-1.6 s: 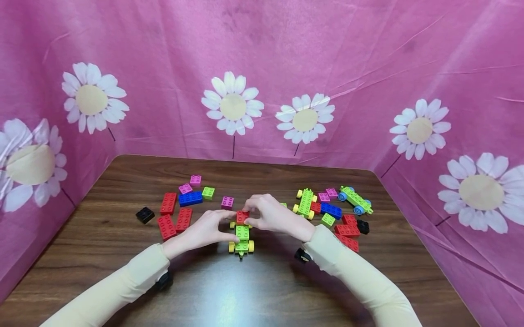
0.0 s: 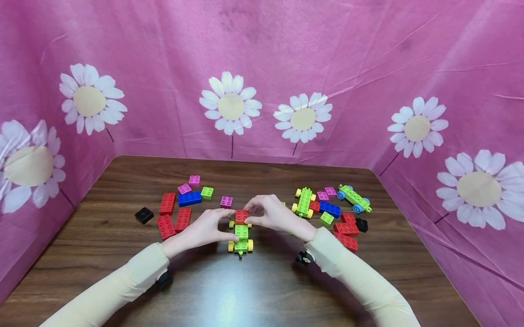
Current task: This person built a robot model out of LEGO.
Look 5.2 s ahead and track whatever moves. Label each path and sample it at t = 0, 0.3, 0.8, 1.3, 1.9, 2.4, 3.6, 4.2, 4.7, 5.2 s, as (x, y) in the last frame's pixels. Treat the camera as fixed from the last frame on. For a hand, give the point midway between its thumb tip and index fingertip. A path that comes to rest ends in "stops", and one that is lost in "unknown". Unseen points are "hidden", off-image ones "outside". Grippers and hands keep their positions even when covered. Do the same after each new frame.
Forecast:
right hand: (248, 218) (248, 218) (248, 218) (248, 218) (249, 218) (250, 219) (300, 194) (309, 200) stops

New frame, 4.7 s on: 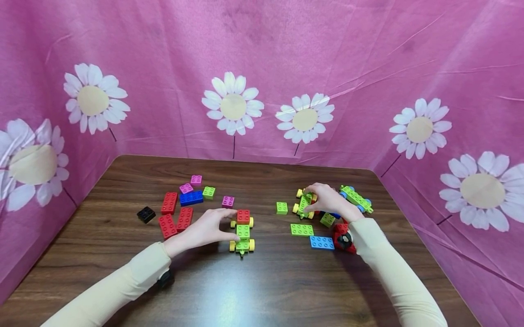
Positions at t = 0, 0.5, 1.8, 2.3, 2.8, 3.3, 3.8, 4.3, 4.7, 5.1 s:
small red square brick: (243, 216) (243, 216) (243, 216) (243, 216) (243, 216) (243, 216) (242, 214) (241, 210) (241, 209) (241, 204)
green yellow-wheeled car base with green brick: (242, 233) (242, 233) (242, 233) (242, 233) (242, 233) (243, 233) (241, 231) (240, 228) (240, 225) (240, 220)
green yellow-wheeled car base: (305, 203) (304, 200) (281, 188) (270, 193) (266, 199) (264, 203) (263, 209) (263, 218) (264, 225) (264, 231)
left hand: (242, 228) (242, 228) (242, 228) (243, 228) (246, 223) (246, 217) (244, 215) (244, 211) (244, 209) (243, 205)
right hand: (310, 203) (308, 201) (285, 191) (273, 196) (268, 197) (268, 197) (264, 202) (264, 212) (265, 220) (267, 224)

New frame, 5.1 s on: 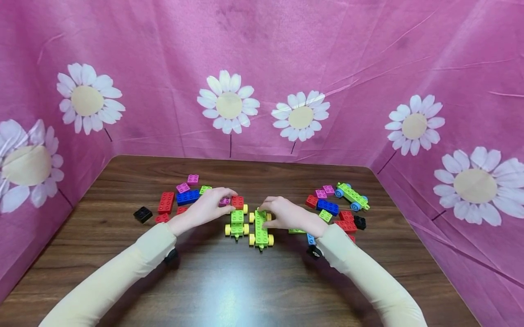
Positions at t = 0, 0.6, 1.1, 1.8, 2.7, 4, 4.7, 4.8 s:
small red square brick: (237, 203) (239, 195) (242, 188) (243, 180) stops
green yellow-wheeled car base with green brick: (237, 219) (238, 212) (240, 203) (242, 195) stops
green yellow-wheeled car base: (261, 229) (261, 232) (261, 235) (260, 236) (257, 236) (239, 235) stops
left hand: (240, 203) (243, 197) (244, 188) (245, 180) (243, 195) (238, 224) stops
right hand: (264, 222) (267, 224) (268, 227) (267, 229) (261, 228) (244, 227) stops

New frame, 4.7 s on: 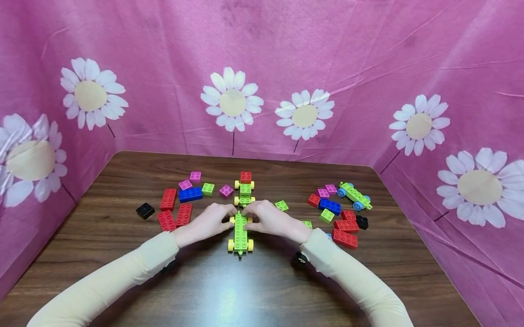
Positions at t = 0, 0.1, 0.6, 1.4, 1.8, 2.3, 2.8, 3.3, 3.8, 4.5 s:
right hand: (246, 224) (246, 224) (247, 224) (249, 226) (247, 226) (246, 225) (246, 209) (231, 183) (229, 190) (230, 189)

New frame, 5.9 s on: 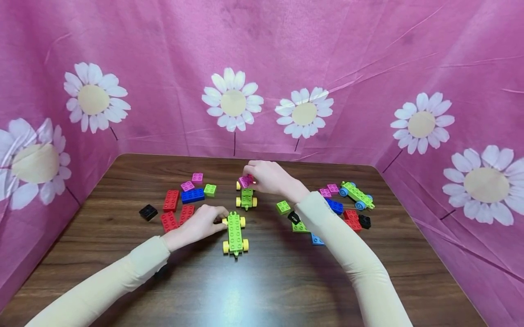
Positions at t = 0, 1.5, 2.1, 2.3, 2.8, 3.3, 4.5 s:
small magenta square brick: (246, 181) (241, 217) (239, 218) stops
right hand: (251, 184) (245, 220) (242, 222) stops

